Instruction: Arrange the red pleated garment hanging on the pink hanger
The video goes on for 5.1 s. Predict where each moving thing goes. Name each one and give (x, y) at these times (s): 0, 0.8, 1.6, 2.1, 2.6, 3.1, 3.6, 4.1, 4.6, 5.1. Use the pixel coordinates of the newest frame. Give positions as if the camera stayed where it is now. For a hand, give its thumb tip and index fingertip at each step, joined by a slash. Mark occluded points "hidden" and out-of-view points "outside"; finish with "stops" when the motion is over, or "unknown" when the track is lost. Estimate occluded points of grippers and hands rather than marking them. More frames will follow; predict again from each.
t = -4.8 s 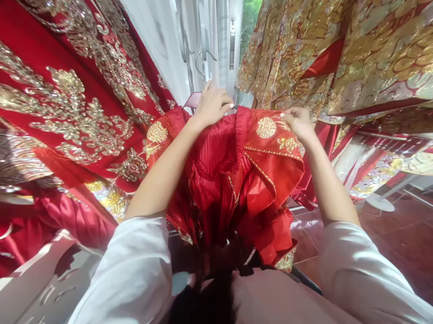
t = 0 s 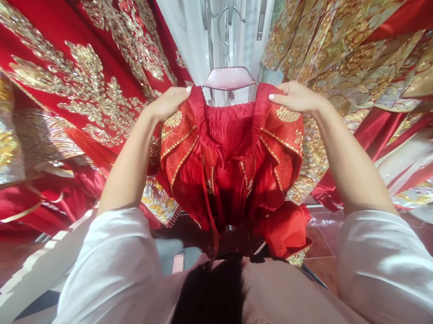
red pleated garment with gold trim: (229, 167) (232, 164) (230, 165) (229, 159) (230, 160) (231, 156) (228, 161) (227, 158) stops
left hand: (193, 91)/(192, 106) (199, 107)/(193, 105) (234, 201)/(236, 204) (233, 198)/(236, 202) (228, 177)/(231, 177) (228, 184)/(232, 184) (217, 182)/(220, 180) (230, 176)/(235, 169) (236, 174)/(241, 169) (236, 171)/(238, 162)
right hand: (268, 97)/(273, 106) (237, 177)/(236, 175) (231, 195)/(235, 204) (232, 169)/(230, 172) (231, 171)/(229, 175) (225, 161)/(226, 172) (219, 187)/(225, 201) (224, 191)/(229, 205) (228, 187)/(235, 201) (230, 188)/(237, 202)

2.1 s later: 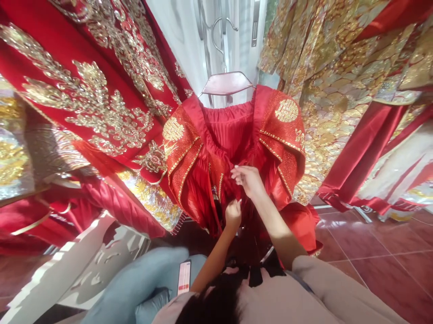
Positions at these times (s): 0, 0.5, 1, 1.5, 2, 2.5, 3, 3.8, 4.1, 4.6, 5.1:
left hand: (237, 201)/(241, 206) (231, 180)/(234, 180) (231, 187)/(235, 187) (220, 185)/(223, 183) (233, 179)/(237, 172) (238, 176)/(243, 171) (239, 173)/(240, 164) (230, 175)/(234, 183) (235, 175)/(238, 184) (199, 128)/(191, 129) (188, 139)/(186, 142)
right hand: (234, 171)/(233, 174) (234, 174)/(232, 178) (227, 164)/(229, 175) (222, 190)/(228, 204) (227, 194)/(233, 208) (231, 190)/(239, 204) (233, 191)/(241, 205) (236, 167)/(235, 161) (242, 166)/(239, 166) (285, 134)/(275, 132) (267, 104)/(258, 101)

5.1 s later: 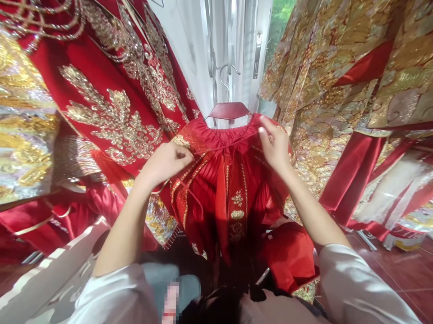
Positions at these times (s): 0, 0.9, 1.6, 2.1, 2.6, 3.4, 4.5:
left hand: (191, 154)/(189, 157) (233, 147)/(226, 151) (212, 148)/(212, 152) (216, 144)/(214, 147) (215, 142)/(215, 141) (191, 125)/(190, 132) (187, 142)/(177, 135)
right hand: (262, 129)/(254, 126) (227, 141)/(223, 145) (250, 144)/(250, 146) (244, 137)/(248, 144) (259, 134)/(258, 136) (278, 120)/(280, 132) (284, 134)/(288, 125)

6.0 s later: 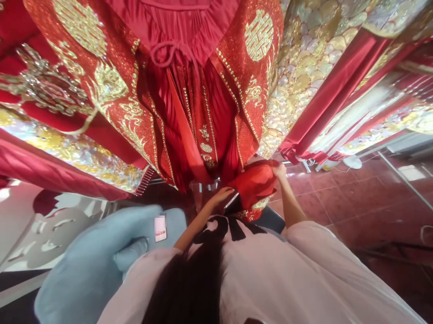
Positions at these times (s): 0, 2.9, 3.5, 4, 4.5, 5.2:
red pleated garment with gold trim: (189, 86) (198, 105) (192, 102) (190, 109) (194, 101) (192, 99)
red garment with gold embroidered panel: (253, 187) hidden hidden hidden hidden (51, 53)
left hand: (235, 190)/(236, 190) outside unknown
right hand: (270, 166)/(271, 165) (51, 19)/(70, 11) outside outside outside outside

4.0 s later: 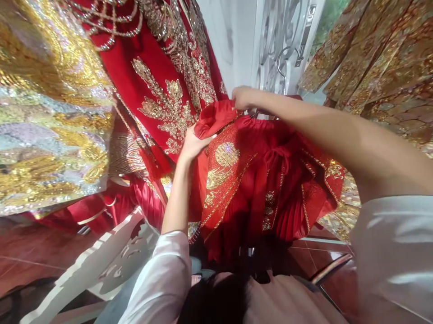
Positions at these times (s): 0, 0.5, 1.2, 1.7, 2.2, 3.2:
red pleated garment with gold trim: (264, 180) (273, 178) (276, 180) (276, 180) (279, 183) (286, 184)
pink hanger: hidden hidden (265, 110) (277, 106) (282, 106) (283, 106)
red garment with gold embroidered panel: (211, 126) (216, 163) (231, 178) (236, 177) (234, 177) (230, 177)
left hand: (215, 139)/(210, 131) (240, 167)/(237, 141) (239, 114)/(235, 119) (253, 108)/(244, 111) (248, 116)/(244, 116) (245, 119)/(253, 112)
right hand: (232, 111)/(234, 109) (234, 103)/(241, 106) (240, 106)/(236, 107) (300, 95)/(299, 106) (275, 126)/(271, 131) (260, 128)/(264, 128)

